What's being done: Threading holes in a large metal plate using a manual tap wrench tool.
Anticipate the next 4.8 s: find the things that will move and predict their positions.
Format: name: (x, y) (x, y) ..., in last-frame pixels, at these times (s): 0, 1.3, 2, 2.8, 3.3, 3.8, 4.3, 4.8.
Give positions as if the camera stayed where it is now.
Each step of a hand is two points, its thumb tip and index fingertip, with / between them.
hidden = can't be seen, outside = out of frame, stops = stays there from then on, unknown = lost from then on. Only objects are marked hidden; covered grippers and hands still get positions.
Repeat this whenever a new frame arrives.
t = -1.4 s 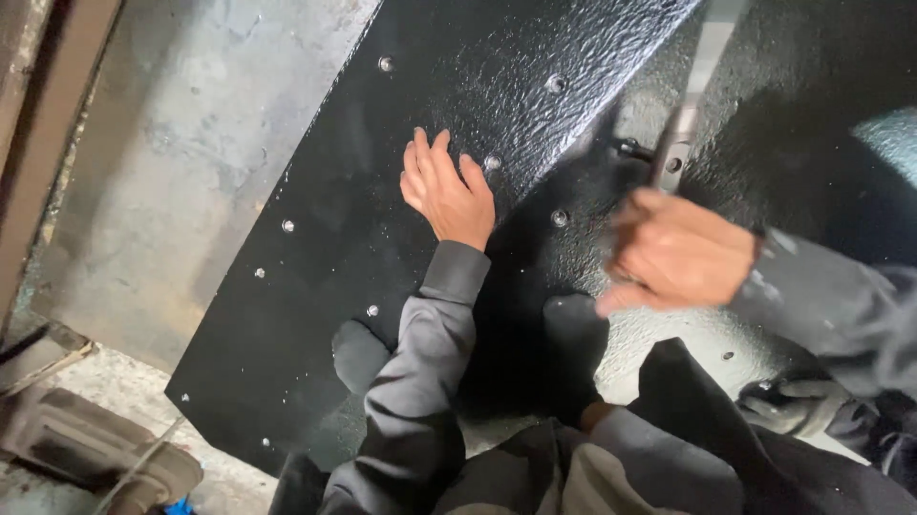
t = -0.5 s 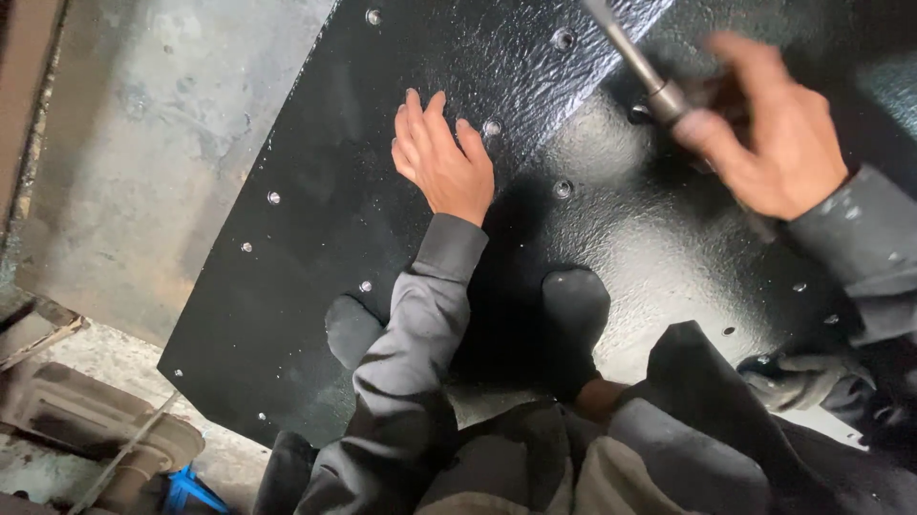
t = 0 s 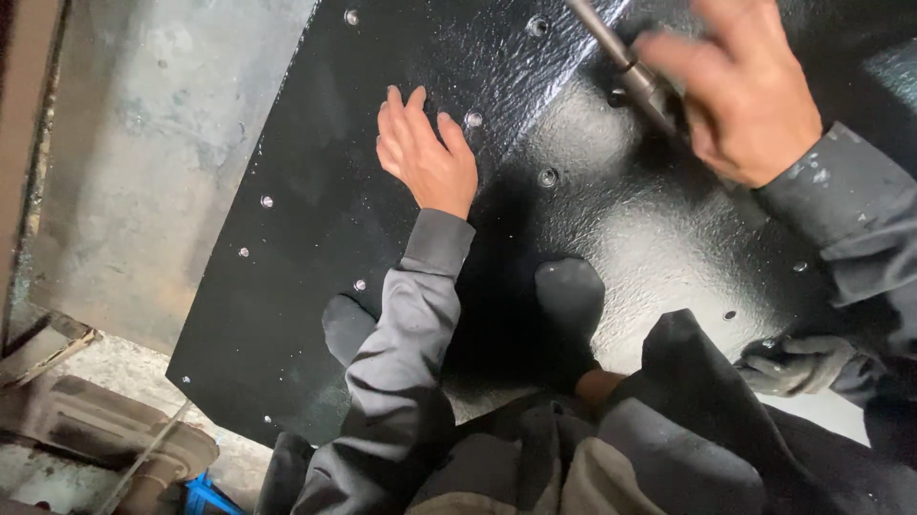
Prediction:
steel tap wrench with tap: (655, 103) (694, 127) (794, 206) outside (704, 143) (705, 141) (869, 141) (836, 89)
left hand: (444, 118)/(419, 91) (446, 122)/(423, 92) (691, 174)/(697, 150) (709, 64)/(720, 17) (606, 163)/(620, 152) (640, 155)/(637, 131) (565, 31)/outside (556, 62)/(552, 19)
right hand: (666, 104)/(648, 63) (690, 137)/(678, 125) (739, 212)/(763, 192) (858, 69)/(851, 45) (676, 156)/(676, 152) (666, 151)/(668, 139) (812, 140)/(823, 133) (801, 96)/(837, 100)

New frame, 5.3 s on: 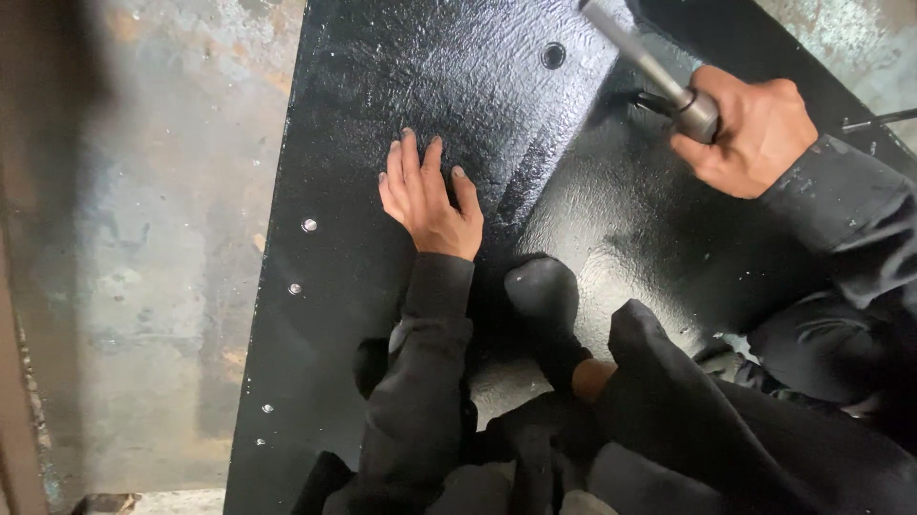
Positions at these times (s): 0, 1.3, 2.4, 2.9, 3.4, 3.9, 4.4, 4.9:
steel tap wrench with tap: (702, 119) (689, 102) (699, 139) (702, 128) (717, 142) (712, 140) (725, 106) (725, 161)
left hand: (454, 169)/(433, 139) (691, 237)/(677, 228) (630, 231)/(620, 235) (378, 149)/(340, 128) (375, 146)/(343, 122) (371, 147)/(336, 123) (527, 205)/(498, 176) (662, 233)/(644, 235)
right hand: (679, 140)/(699, 117) (654, 113)/(673, 115) (692, 123)/(656, 117) (678, 144)/(673, 122) (701, 133)/(728, 85) (681, 147)/(710, 87) (685, 124)/(723, 67) (745, 137)/(836, 43)

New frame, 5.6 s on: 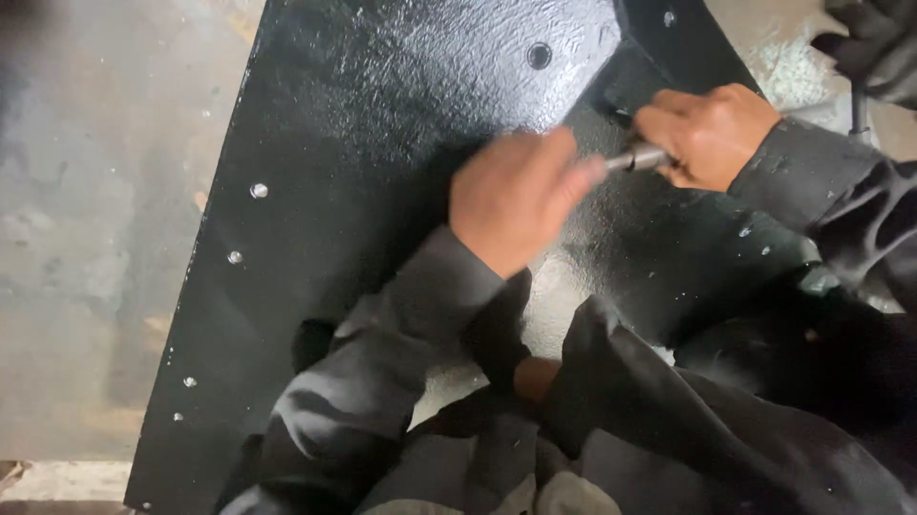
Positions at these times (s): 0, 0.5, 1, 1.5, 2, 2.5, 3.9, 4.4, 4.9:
steel tap wrench with tap: (663, 152) (685, 112) (684, 144) (685, 111) (674, 131) (678, 121) (672, 137) stops
left hand: (579, 164)/(550, 157) (398, 120)/(360, 92) (401, 124)/(366, 96) (398, 125)/(365, 100) (398, 130)/(365, 103) (397, 131)/(361, 106) (406, 135)/(371, 109) (403, 127)/(369, 99) (397, 129)/(363, 102)
right hand: (657, 157)/(660, 139) (652, 103)/(672, 99) (667, 136)/(671, 122) (660, 105)/(688, 70) (627, 133)/(658, 148) (742, 124)/(771, 95) (644, 244)/(637, 239) (752, 136)/(748, 155) (522, 147)/(548, 133)

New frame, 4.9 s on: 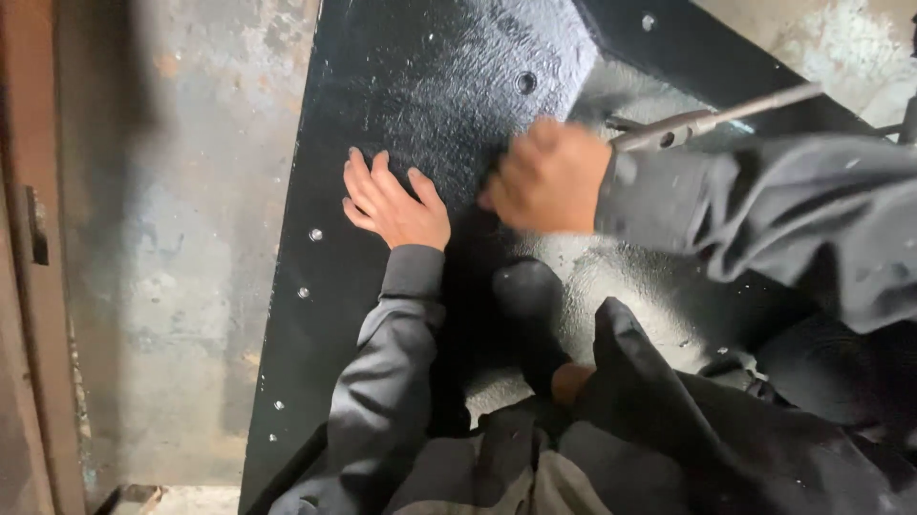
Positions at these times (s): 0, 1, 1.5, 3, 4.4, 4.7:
steel tap wrench with tap: (668, 136) (675, 128) (680, 130) hidden (682, 119) (673, 124)
right hand: (526, 170)/(550, 153) (569, 283)/(603, 268) (599, 76)/(613, 40) unknown

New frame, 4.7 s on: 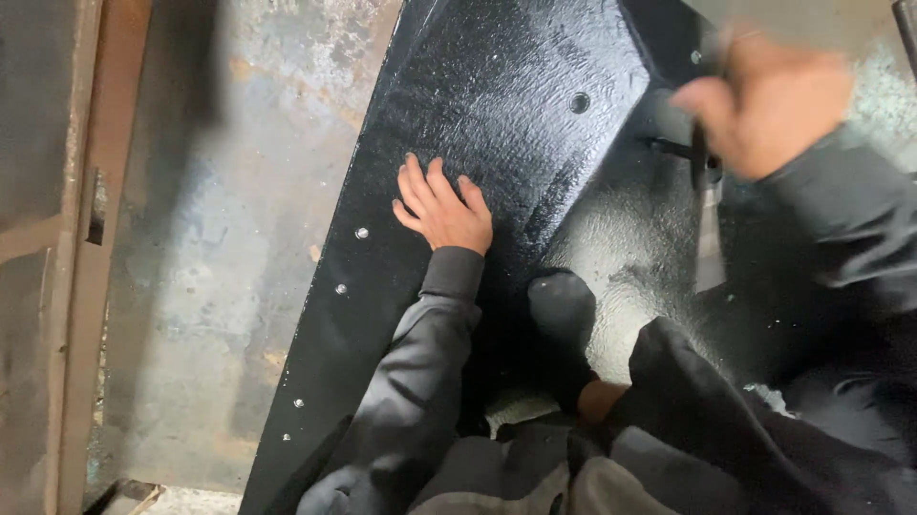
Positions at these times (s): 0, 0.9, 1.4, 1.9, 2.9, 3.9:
steel tap wrench with tap: (708, 160) (703, 157) (707, 154) (709, 148) (713, 167) (662, 222)
right hand: (684, 109)/(712, 88) (714, 195)/(748, 155) (725, 174)/(683, 147) (721, 161)/(705, 142) (718, 165)/(695, 161) (666, 247)/(677, 171)

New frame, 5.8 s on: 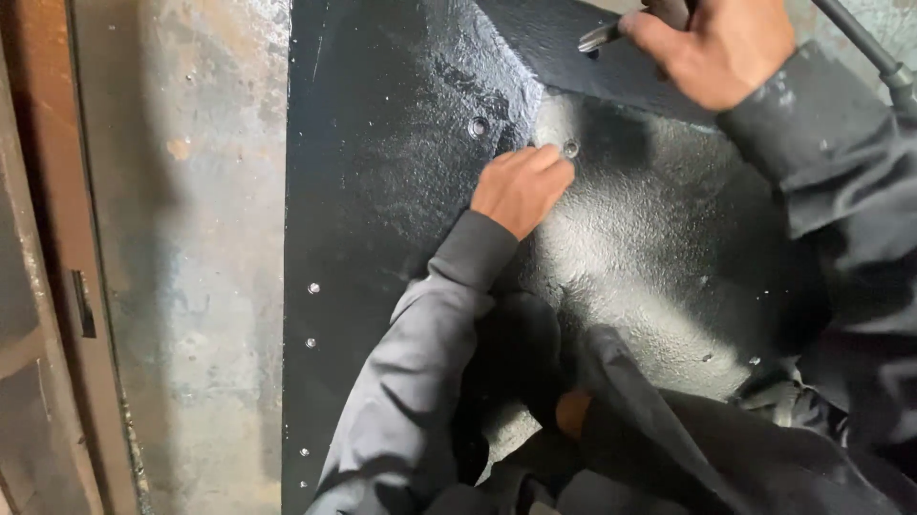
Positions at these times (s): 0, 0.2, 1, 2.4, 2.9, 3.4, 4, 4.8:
steel tap wrench with tap: (671, 11) (636, 30) (513, 94) (485, 85) (476, 104) (505, 54) (524, 20) hidden
left hand: (553, 176)/(562, 158) (549, 161)/(542, 156) (403, 169)/(362, 140) (478, 101)/(479, 89) (463, 124)/(462, 107) (367, 212)/(337, 196) (341, 210)/(314, 199) (336, 207)/(308, 198)

